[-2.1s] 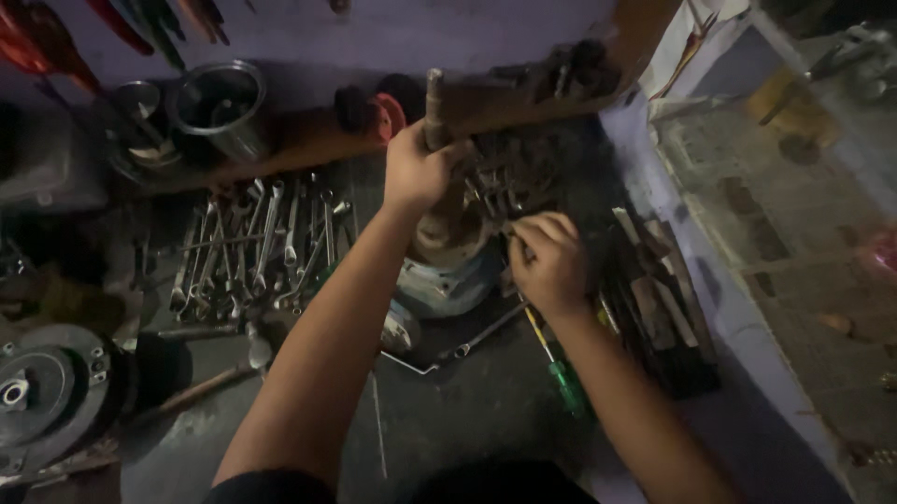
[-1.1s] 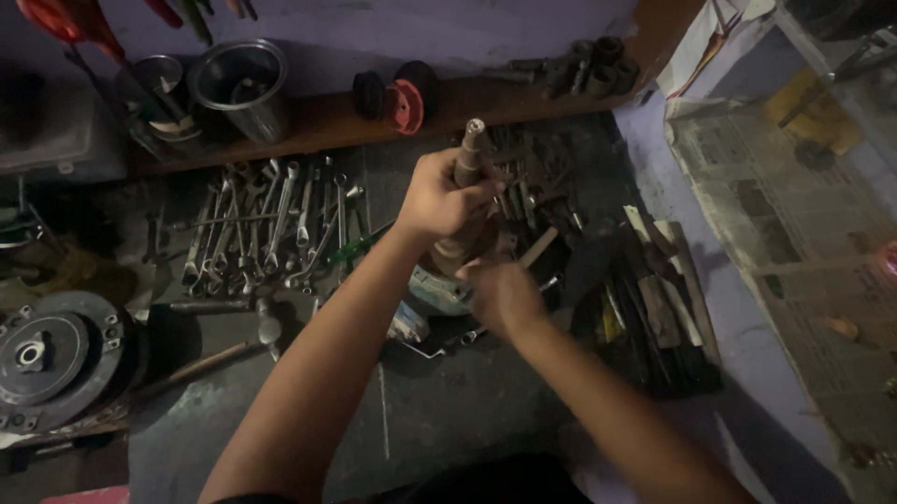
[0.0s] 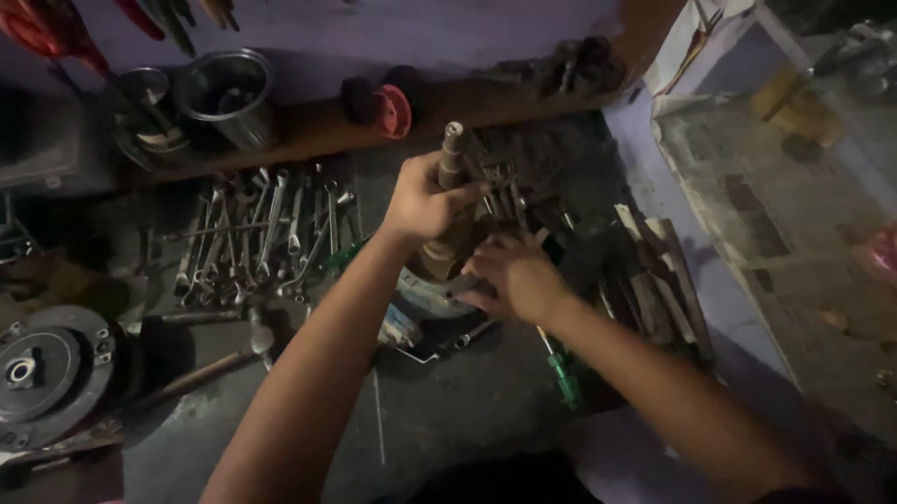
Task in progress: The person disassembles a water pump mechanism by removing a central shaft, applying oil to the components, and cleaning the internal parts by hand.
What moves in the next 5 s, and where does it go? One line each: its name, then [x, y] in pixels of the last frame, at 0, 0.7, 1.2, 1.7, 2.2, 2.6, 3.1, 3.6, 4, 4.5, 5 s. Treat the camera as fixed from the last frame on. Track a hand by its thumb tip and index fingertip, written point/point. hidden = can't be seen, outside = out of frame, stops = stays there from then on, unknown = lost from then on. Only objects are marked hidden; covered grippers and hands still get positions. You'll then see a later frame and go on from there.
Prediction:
small brown sandpaper piece: [469, 263] [482, 246] [479, 244] [477, 242] [480, 217] [480, 220] [480, 224] [481, 231] [482, 238] [544, 227] [566, 244]
right hand: [463, 297]/[471, 272] [487, 272]/[486, 253] [459, 300]/[460, 268] [480, 273]/[478, 265] [487, 243]/[481, 234] [474, 195]/[478, 182] [484, 222]/[478, 200] [474, 212]/[470, 185] [477, 246]/[479, 239] [539, 230]/[546, 210] [550, 253]/[558, 237]

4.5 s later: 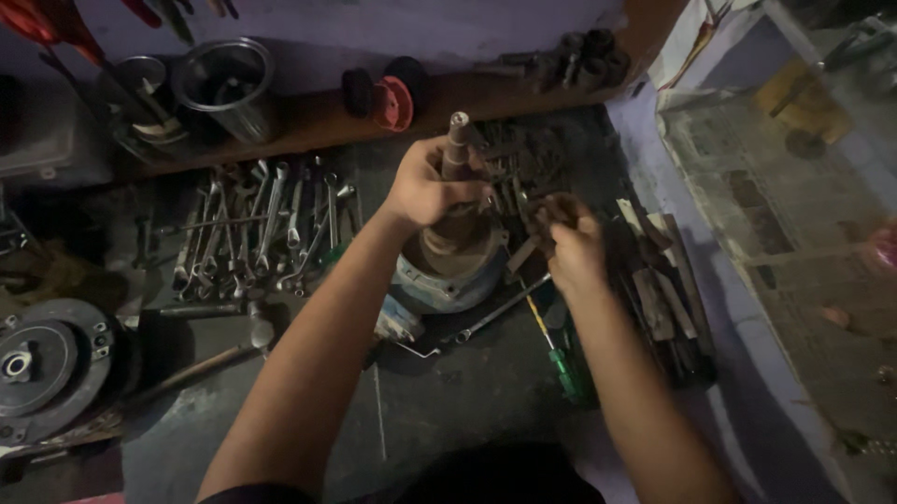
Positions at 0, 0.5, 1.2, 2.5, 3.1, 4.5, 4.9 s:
green-handled screwdriver: [335, 255] [335, 255] [335, 255] [334, 217] [430, 294] [561, 225] [542, 240]
small brown sandpaper piece: [549, 217] [570, 234] [514, 207] [560, 218] [461, 311] hidden hidden
left hand: [484, 192]/[475, 171] [486, 192]/[477, 173] [488, 193]/[479, 175] [341, 225]/[344, 235] [450, 333]/[450, 322] [476, 173]/[474, 150] [479, 177]/[480, 148]
right hand: [544, 220]/[551, 200] [554, 244]/[562, 228] [500, 217]/[508, 195] [549, 224]/[551, 209] [474, 327]/[443, 301] [527, 215]/[534, 222] [507, 238]/[508, 238]

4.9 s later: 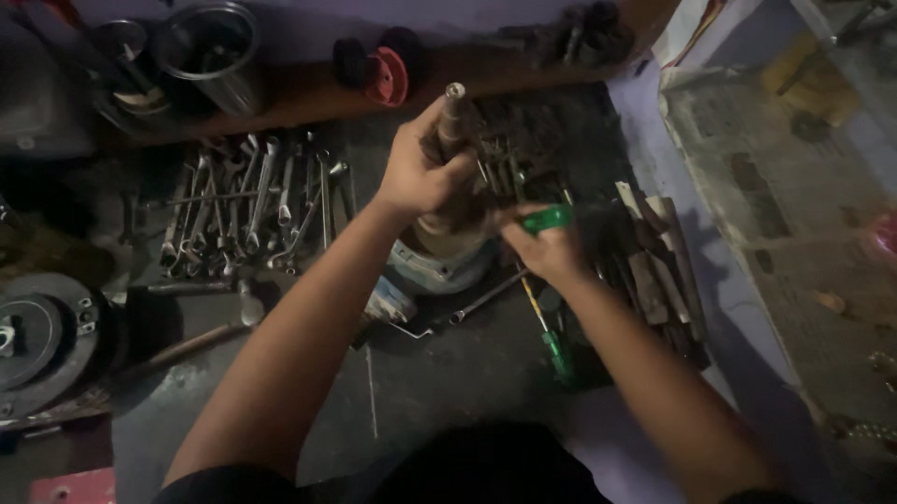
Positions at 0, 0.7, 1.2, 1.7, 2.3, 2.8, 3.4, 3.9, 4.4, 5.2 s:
green-handled screwdriver: [535, 220] [518, 216] [503, 216] [511, 216] [512, 212] [513, 218] [553, 212] [523, 206] [528, 225] [521, 218]
right hand: [499, 218]/[500, 219] [494, 200]/[501, 205] [485, 203]/[480, 194] [476, 206]/[489, 216] [487, 200]/[492, 204] [485, 198]/[480, 193] [516, 192]/[520, 201] [490, 200]/[487, 196] [492, 223]/[491, 226] [486, 213]/[484, 211]

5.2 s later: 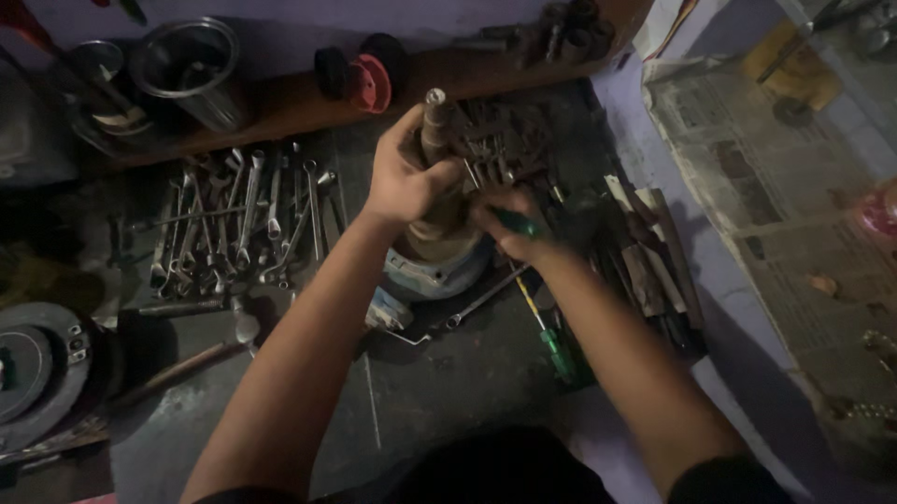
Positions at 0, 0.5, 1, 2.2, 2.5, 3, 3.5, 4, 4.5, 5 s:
green-handled screwdriver: [510, 220] [560, 214] hidden hidden hidden hidden hidden hidden hidden hidden
small brown sandpaper piece: hidden hidden hidden hidden hidden hidden hidden hidden [438, 230] [484, 208]
dark flat wire brush: hidden hidden [575, 221] [489, 190] [481, 177] [495, 217] [490, 185] [562, 229] [563, 248] [563, 248]
left hand: [455, 167]/[455, 129] [456, 165]/[457, 128] [456, 165]/[455, 129] [456, 164]/[460, 131] [459, 166]/[461, 130] [454, 160]/[460, 123] [454, 171]/[461, 144] [462, 158]/[442, 129] [433, 278]/[435, 191] [482, 172]/[453, 141]
right hand: [476, 215]/[474, 213] [546, 208]/[553, 195] [545, 285]/[561, 237] [496, 217]/[497, 187] [487, 216]/[486, 184] [511, 259]/[510, 220] [500, 192]/[497, 168] [574, 267]/[583, 250] [451, 268]/[438, 228] [483, 213]/[485, 197]

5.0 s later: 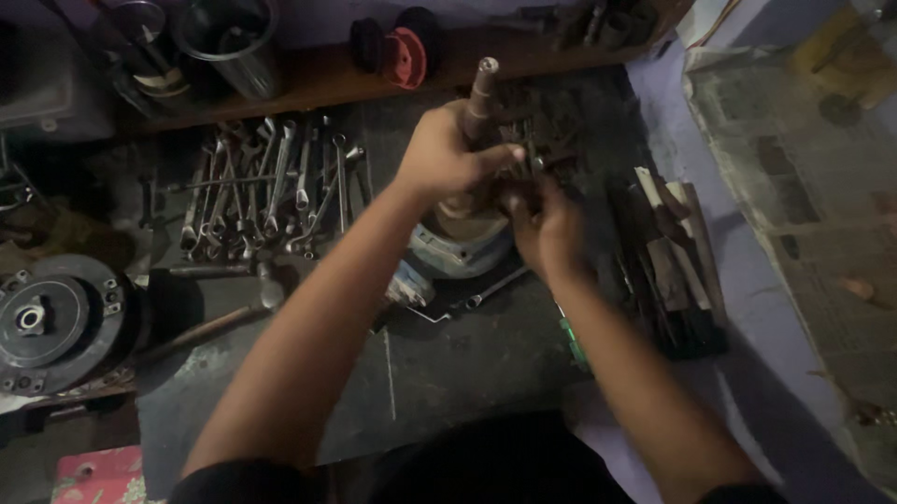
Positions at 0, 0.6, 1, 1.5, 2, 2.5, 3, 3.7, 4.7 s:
small brown sandpaper piece: [516, 193] [495, 201] [524, 201] [486, 216] [414, 203] [442, 218] [439, 212] [435, 205] hidden
left hand: [520, 155]/[492, 122] [502, 171]/[511, 148] [501, 168]/[509, 144] [487, 226]/[445, 183] [409, 208]/[422, 196] [446, 236]/[435, 205] [484, 263]/[437, 187] [450, 224]/[427, 162] [419, 202]/[420, 199]
right hand: [514, 198]/[517, 182] [491, 205]/[494, 209] [519, 211]/[520, 196] [497, 216]/[500, 204] [490, 95]/[497, 47] [445, 91]/[455, 86] stops

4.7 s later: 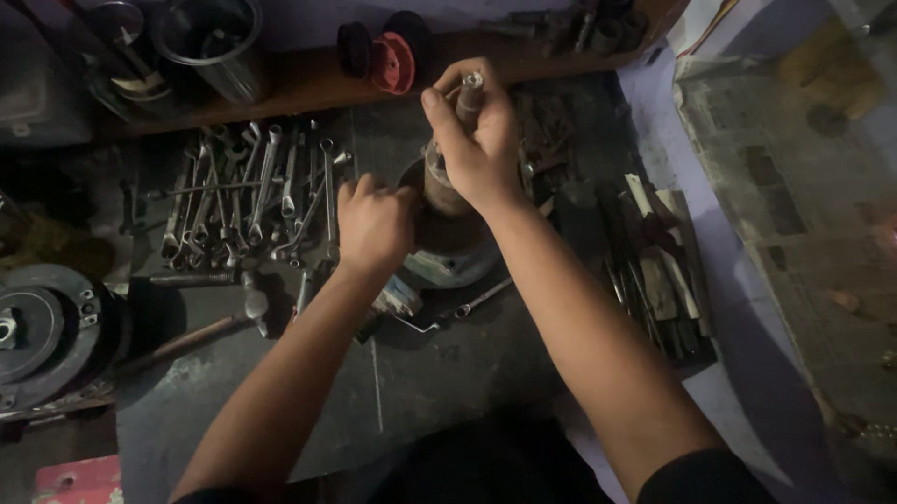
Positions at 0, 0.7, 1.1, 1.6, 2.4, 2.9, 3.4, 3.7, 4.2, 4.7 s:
small brown sandpaper piece: hidden [442, 264] [464, 223] [478, 213] [493, 202] hidden hidden hidden hidden hidden
left hand: [407, 209]/[408, 206] [429, 267]/[431, 253] [447, 240]/[457, 214] [504, 107]/[485, 107] [484, 147]/[481, 125] [480, 144]/[475, 123] [479, 146]/[472, 126] [483, 140]/[472, 121] [483, 133]/[472, 116] [485, 138]/[472, 126]
right hand: [427, 95]/[439, 94] [429, 105]/[439, 97] [470, 249]/[484, 203] [475, 200]/[485, 158] [486, 221]/[484, 184] [476, 224]/[485, 159] [478, 215]/[482, 174] [434, 212]/[463, 148] [426, 220]/[469, 141] [436, 221]/[456, 155]

